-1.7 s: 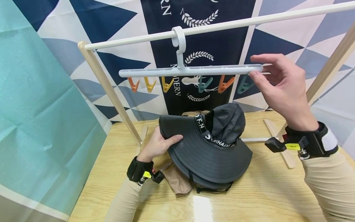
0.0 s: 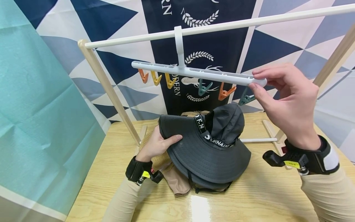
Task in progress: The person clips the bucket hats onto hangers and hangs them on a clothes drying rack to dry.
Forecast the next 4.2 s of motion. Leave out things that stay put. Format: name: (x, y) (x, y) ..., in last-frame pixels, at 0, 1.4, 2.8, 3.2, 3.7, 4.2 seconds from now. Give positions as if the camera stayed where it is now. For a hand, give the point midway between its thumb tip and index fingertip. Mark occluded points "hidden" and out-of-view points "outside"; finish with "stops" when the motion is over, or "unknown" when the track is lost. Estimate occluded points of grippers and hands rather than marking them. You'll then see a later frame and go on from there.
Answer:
right hand: (261, 79) (241, 107) (231, 111) (225, 104) stops

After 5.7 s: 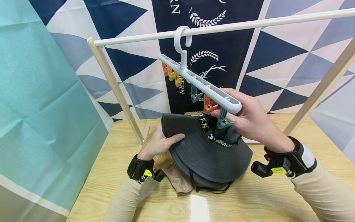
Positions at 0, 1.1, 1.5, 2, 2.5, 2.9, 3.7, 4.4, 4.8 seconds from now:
dark gray bucket hat with lettered band: (211, 145) (211, 145) (208, 144) (202, 145) (199, 145) (196, 145) (193, 144) stops
left hand: (190, 129) (190, 128) (188, 129) (182, 130) (177, 130) (173, 128) (169, 127) stops
right hand: (223, 102) (212, 102) stops

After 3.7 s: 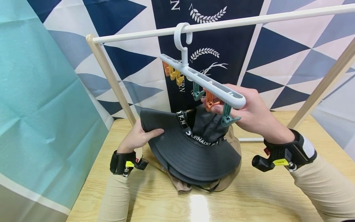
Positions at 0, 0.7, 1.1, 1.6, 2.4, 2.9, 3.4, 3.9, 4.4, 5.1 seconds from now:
right hand: (214, 101) (212, 102) (212, 102) (211, 101) (210, 103) stops

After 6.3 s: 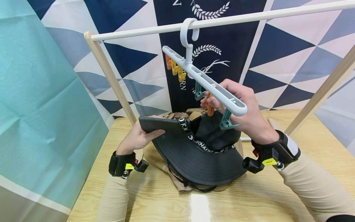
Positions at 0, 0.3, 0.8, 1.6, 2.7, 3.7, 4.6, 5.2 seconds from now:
right hand: (215, 99) (215, 99) (214, 99) (214, 100) (214, 100) (214, 103) (214, 107) (217, 106)

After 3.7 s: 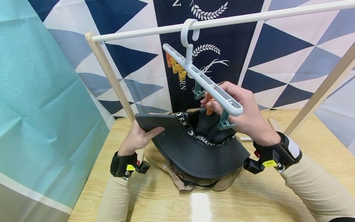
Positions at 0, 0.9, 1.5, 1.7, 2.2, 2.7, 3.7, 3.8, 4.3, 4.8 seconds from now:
right hand: (213, 102) (214, 105) (216, 104) (217, 103) (227, 99) (237, 96) (255, 92) (256, 93) (255, 93) (241, 102)

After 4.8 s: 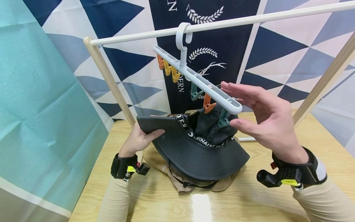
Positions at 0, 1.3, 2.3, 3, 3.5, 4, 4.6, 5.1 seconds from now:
light blue clip hanger with colored pegs: (185, 71) (180, 70) (177, 69) (173, 70) (172, 70) (173, 70) (183, 69) (196, 69)
dark gray bucket hat with lettered band: (197, 144) (198, 142) (204, 137) (206, 132) (208, 129) (209, 127) (215, 127) (223, 125)
left hand: (172, 127) (173, 127) (160, 121) (160, 117) (162, 118) stops
right hand: (234, 104) (233, 94) (240, 83) (239, 75) (238, 72) (240, 70) (252, 69) (268, 65)

